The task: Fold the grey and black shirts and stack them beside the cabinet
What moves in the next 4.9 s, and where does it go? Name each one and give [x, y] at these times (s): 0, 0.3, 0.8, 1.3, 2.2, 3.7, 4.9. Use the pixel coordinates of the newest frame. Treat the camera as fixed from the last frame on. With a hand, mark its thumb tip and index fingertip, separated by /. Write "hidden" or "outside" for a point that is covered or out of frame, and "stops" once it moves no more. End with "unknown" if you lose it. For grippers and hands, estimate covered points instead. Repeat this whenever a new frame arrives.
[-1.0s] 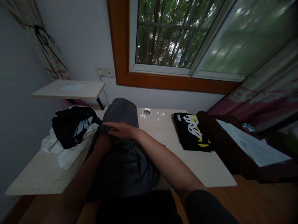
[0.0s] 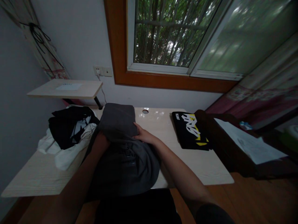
grey T-shirt: [123, 152] [123, 152] [123, 153] [127, 152] [136, 150] [131, 147] [138, 145]
left hand: [111, 136]/[112, 129] [98, 130]/[100, 128] [104, 126]/[103, 122] [110, 123]/[109, 117] [125, 120]/[123, 116] [114, 134]/[115, 128] [117, 161]/[122, 143]
right hand: [133, 138]/[134, 123] [134, 134]/[132, 130] [136, 137]/[134, 138] [143, 136]/[140, 136] [156, 132]/[153, 131] unknown

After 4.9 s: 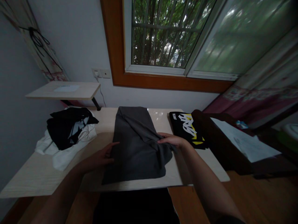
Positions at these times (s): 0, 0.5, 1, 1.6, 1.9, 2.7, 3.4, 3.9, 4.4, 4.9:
left hand: [114, 160]/[119, 143] [111, 167]/[116, 163] [115, 147]/[117, 151] [123, 154]/[121, 136] [120, 154]/[123, 142] [123, 125]/[119, 118] [121, 119]/[118, 109] [117, 120]/[114, 112] [119, 116]/[115, 106] [116, 125]/[113, 117]
right hand: [158, 143]/[152, 136] [173, 149]/[167, 144] [159, 146]/[156, 146] [153, 142]/[151, 139] [148, 149]/[147, 149] [135, 155]/[133, 154] [119, 167]/[116, 166] [109, 170]/[107, 171] [109, 169]/[104, 171] [141, 136]/[138, 133]

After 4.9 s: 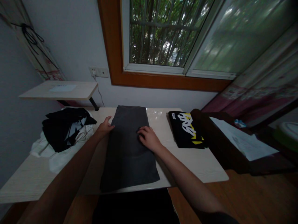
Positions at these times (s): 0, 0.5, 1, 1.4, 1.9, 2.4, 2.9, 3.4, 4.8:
grey T-shirt: [130, 147] [130, 145] [131, 136] [131, 137] [131, 142] [132, 144] [131, 143] [132, 153] [133, 153]
left hand: [114, 126]/[111, 117] [116, 129]/[114, 119] [117, 121]/[114, 114] [117, 141]/[113, 127] [110, 163]/[113, 142] [109, 158]/[112, 146] [115, 139]/[111, 127] [112, 156]/[113, 155] [116, 143]/[115, 130]
right hand: [140, 136]/[137, 133] [149, 133]/[146, 128] [148, 125]/[146, 120] [149, 139]/[148, 132] [153, 157]/[152, 155] [154, 154]/[151, 146] [150, 139]/[149, 132] [153, 157]/[154, 156] [150, 142]/[151, 141]

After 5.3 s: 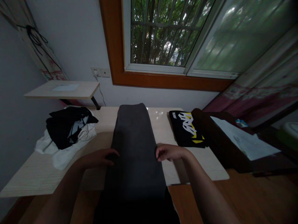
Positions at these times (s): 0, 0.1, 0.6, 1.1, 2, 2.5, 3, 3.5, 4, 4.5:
left hand: [112, 164]/[118, 156] [114, 159]/[119, 149] [117, 148]/[117, 135] [122, 134]/[119, 132] [122, 118]/[121, 107] [134, 123]/[135, 117] [132, 122]/[132, 116] [126, 118]/[124, 112] [119, 118]/[117, 114] [119, 122]/[119, 116]
right hand: [159, 162]/[158, 159] [156, 155]/[153, 151] [155, 149]/[153, 144] [152, 140]/[152, 141] [146, 140]/[142, 136] [144, 137]/[142, 131] [136, 119]/[136, 115] [143, 115]/[146, 111] [149, 118]/[151, 113] [156, 127]/[155, 123]

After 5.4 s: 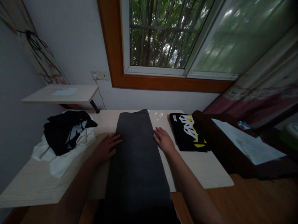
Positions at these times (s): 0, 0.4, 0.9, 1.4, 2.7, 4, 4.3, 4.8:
left hand: [114, 149]/[122, 141] [113, 149]/[122, 141] [113, 149]/[122, 141] [112, 149]/[121, 141] [113, 174]/[119, 167] [127, 137]/[127, 129] [121, 137]/[121, 130] [118, 138]/[116, 128]
right hand: [154, 136]/[153, 131] [155, 136]/[153, 131] [155, 137]/[154, 132] [155, 137]/[154, 133] [161, 172]/[160, 173] [142, 132]/[142, 125] [146, 131]/[147, 126] [154, 138]/[153, 134]

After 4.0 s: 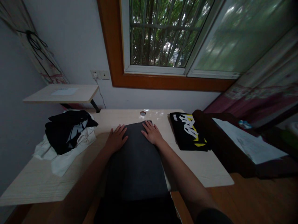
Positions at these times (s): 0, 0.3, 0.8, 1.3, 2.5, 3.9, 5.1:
grey T-shirt: [136, 162] [136, 162] [136, 162] [136, 160] [137, 153] stops
left hand: [127, 137]/[128, 129] [121, 136]/[122, 129] [119, 137]/[116, 127] [120, 137]/[119, 126] [122, 120]/[118, 115] [122, 133]/[116, 124] [122, 126]/[120, 117]
right hand: [142, 131]/[142, 124] [147, 131]/[147, 125] [154, 137]/[153, 133] [156, 142]/[153, 136] [152, 122]/[152, 119] unknown

